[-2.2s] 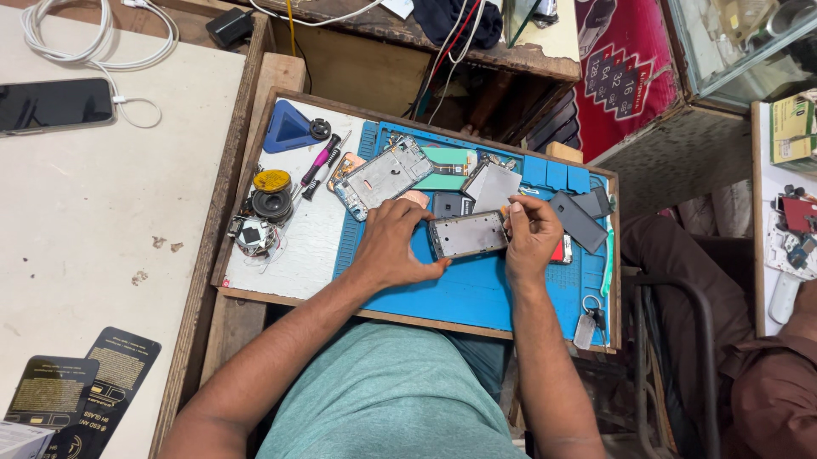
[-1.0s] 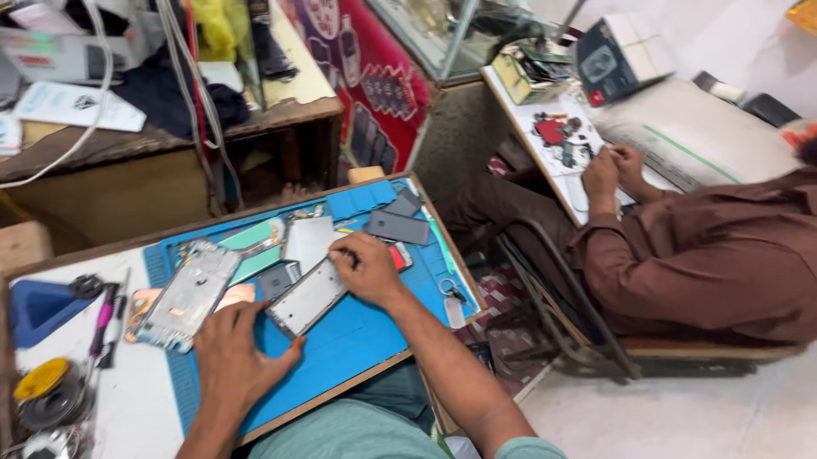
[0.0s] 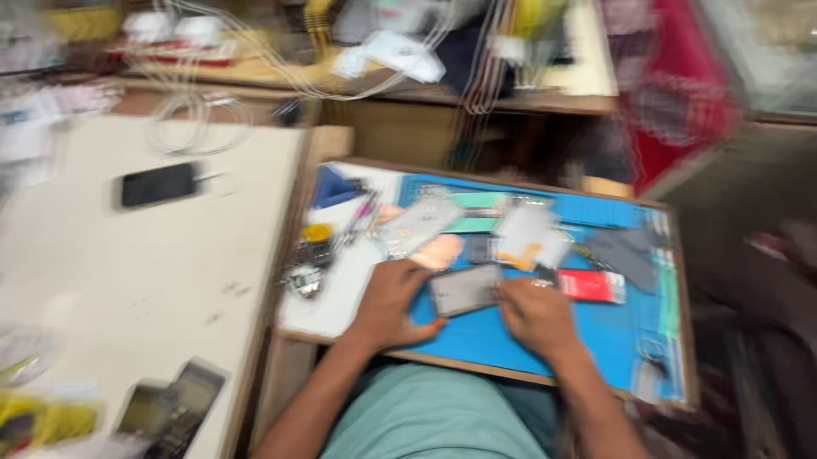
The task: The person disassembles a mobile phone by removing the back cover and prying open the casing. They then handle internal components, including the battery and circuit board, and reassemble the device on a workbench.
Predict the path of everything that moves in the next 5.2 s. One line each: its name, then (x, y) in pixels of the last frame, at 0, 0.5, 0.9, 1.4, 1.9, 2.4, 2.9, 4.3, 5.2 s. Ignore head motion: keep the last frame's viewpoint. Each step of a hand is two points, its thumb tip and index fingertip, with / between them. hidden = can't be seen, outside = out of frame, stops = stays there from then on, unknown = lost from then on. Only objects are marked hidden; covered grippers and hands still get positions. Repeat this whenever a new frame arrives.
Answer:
small thin metal blade: hidden (525, 271) (511, 274) (502, 266) (493, 266) hidden hidden (525, 286) (493, 268)
left hand: (439, 324)/(432, 271) (478, 322)/(475, 269) (477, 320)/(479, 276) (476, 317)/(489, 289) (476, 316)/(488, 291) (476, 314)/(486, 289) (476, 315)/(487, 289) (477, 315)/(485, 282) (477, 315)/(483, 281)
right hand: (501, 298)/(498, 287) (531, 277)/(531, 270) (517, 277)/(516, 269) (513, 273)/(510, 265) (505, 277)/(498, 268) (511, 298)/(505, 291) (508, 285)/(507, 281) (530, 292)/(531, 285) (507, 278)/(498, 267)

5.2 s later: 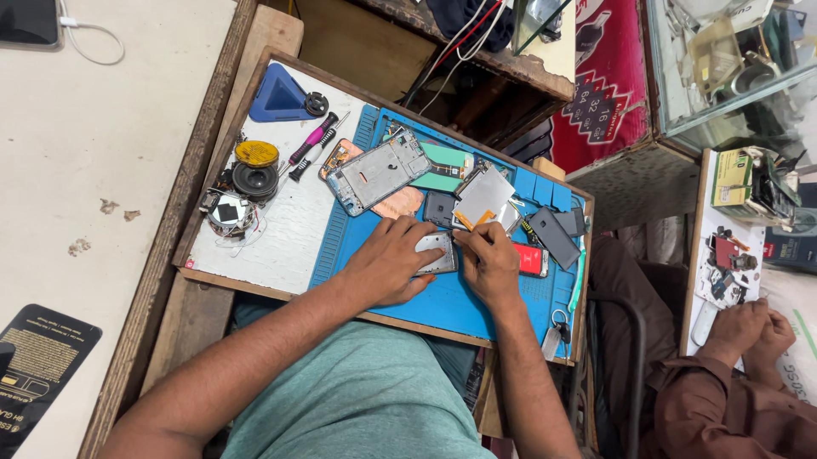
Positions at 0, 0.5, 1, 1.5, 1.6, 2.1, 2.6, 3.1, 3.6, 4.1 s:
phone body with silver metal plate: (423, 255) (421, 254) (420, 254) (419, 254) (418, 253) (426, 253) (423, 254) (423, 255) (421, 268) (429, 275)
small thin metal blade: (451, 232) (451, 233) hidden hidden hidden (476, 240) (450, 229) (455, 250) (460, 271) (456, 251)
left hand: (437, 280)/(449, 247) (437, 280)/(447, 248) (439, 281)/(443, 252) (436, 278)/(442, 248) (435, 278)/(443, 246) (436, 280)/(448, 248) (434, 281)/(447, 249) (431, 282)/(443, 250) (431, 271)/(448, 211) (448, 252)/(449, 231)
right hand: (461, 244)/(457, 232) (463, 242)/(457, 234) (452, 247)/(454, 235) (450, 250)/(456, 239) (452, 258)/(459, 253) (482, 246)/(483, 240) (457, 239)/(457, 229) (457, 278)/(464, 273) (464, 276)/(468, 270) (462, 257)/(464, 252)

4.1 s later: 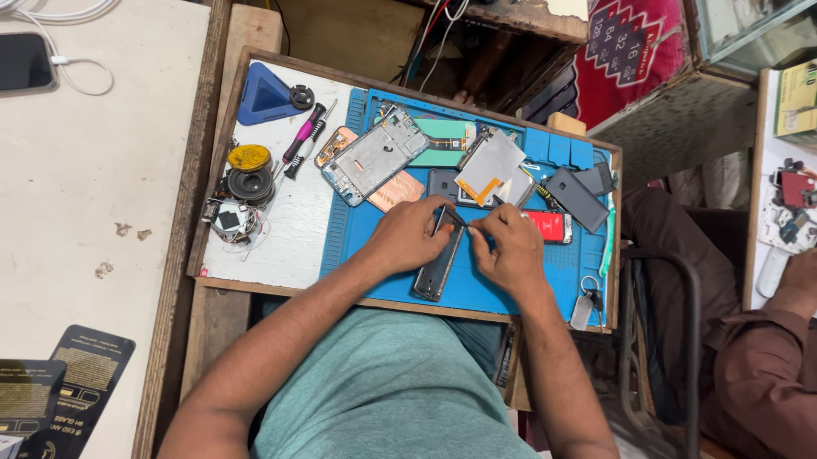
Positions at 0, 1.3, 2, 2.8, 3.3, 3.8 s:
small thin metal blade: (466, 226) (466, 226) (463, 231) (483, 224) (471, 220) (463, 222)

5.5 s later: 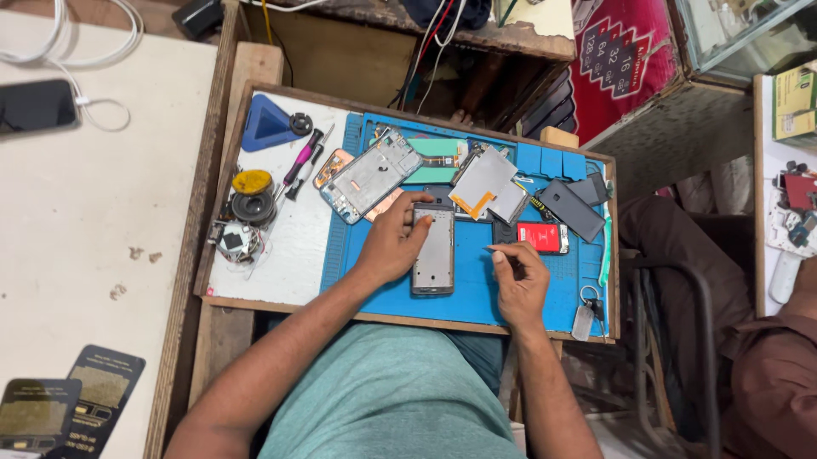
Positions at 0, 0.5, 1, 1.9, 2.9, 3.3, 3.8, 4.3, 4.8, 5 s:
phone body with silver metal plate: (433, 250) (442, 246) (443, 225) (442, 218) (439, 253) (443, 255) (458, 245) stops
small thin metal blade: (489, 247) (492, 244) (495, 244) (494, 245) (495, 244) (498, 242) (492, 215) (478, 205) stops
left hand: (434, 216)/(437, 194) (442, 222)/(433, 191) (433, 214)/(426, 182) (428, 200)/(421, 181) (428, 243)/(417, 231) (433, 255)/(432, 241) (445, 283)/(448, 223) (442, 281)/(452, 221) stops
right hand: (494, 252)/(490, 248) (497, 250)/(496, 244) (497, 252)/(498, 244) (490, 250)/(496, 243) (496, 250)/(498, 244) (498, 248)/(501, 243) (498, 228)/(501, 220) (482, 209)/(485, 206) stops

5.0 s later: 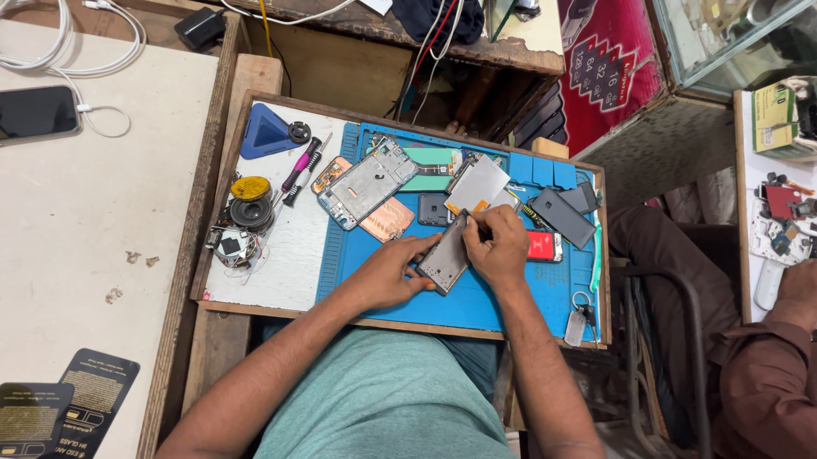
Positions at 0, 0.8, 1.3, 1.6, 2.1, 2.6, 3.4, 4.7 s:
phone body with silver metal plate: (449, 252) (451, 242) (451, 243) (451, 245) (452, 243) (453, 245) (455, 254) (427, 270)
small thin metal blade: (467, 215) (426, 260) (424, 270) (434, 260) (427, 269) (425, 262) (488, 217) (469, 250)
left hand: (437, 287)/(448, 227) (428, 281)/(440, 229) (424, 282)/(441, 229) (427, 280)/(441, 230) (424, 282)/(442, 230) (426, 281)/(440, 233) (425, 280)/(446, 233) (437, 299)/(439, 256)
right hand: (470, 218)/(473, 216) (431, 269)/(433, 263) (430, 275)/(432, 271) (439, 266)/(439, 258) (435, 275)/(433, 268) (430, 269)/(432, 262) (493, 218)/(494, 214) (475, 255)/(473, 248)

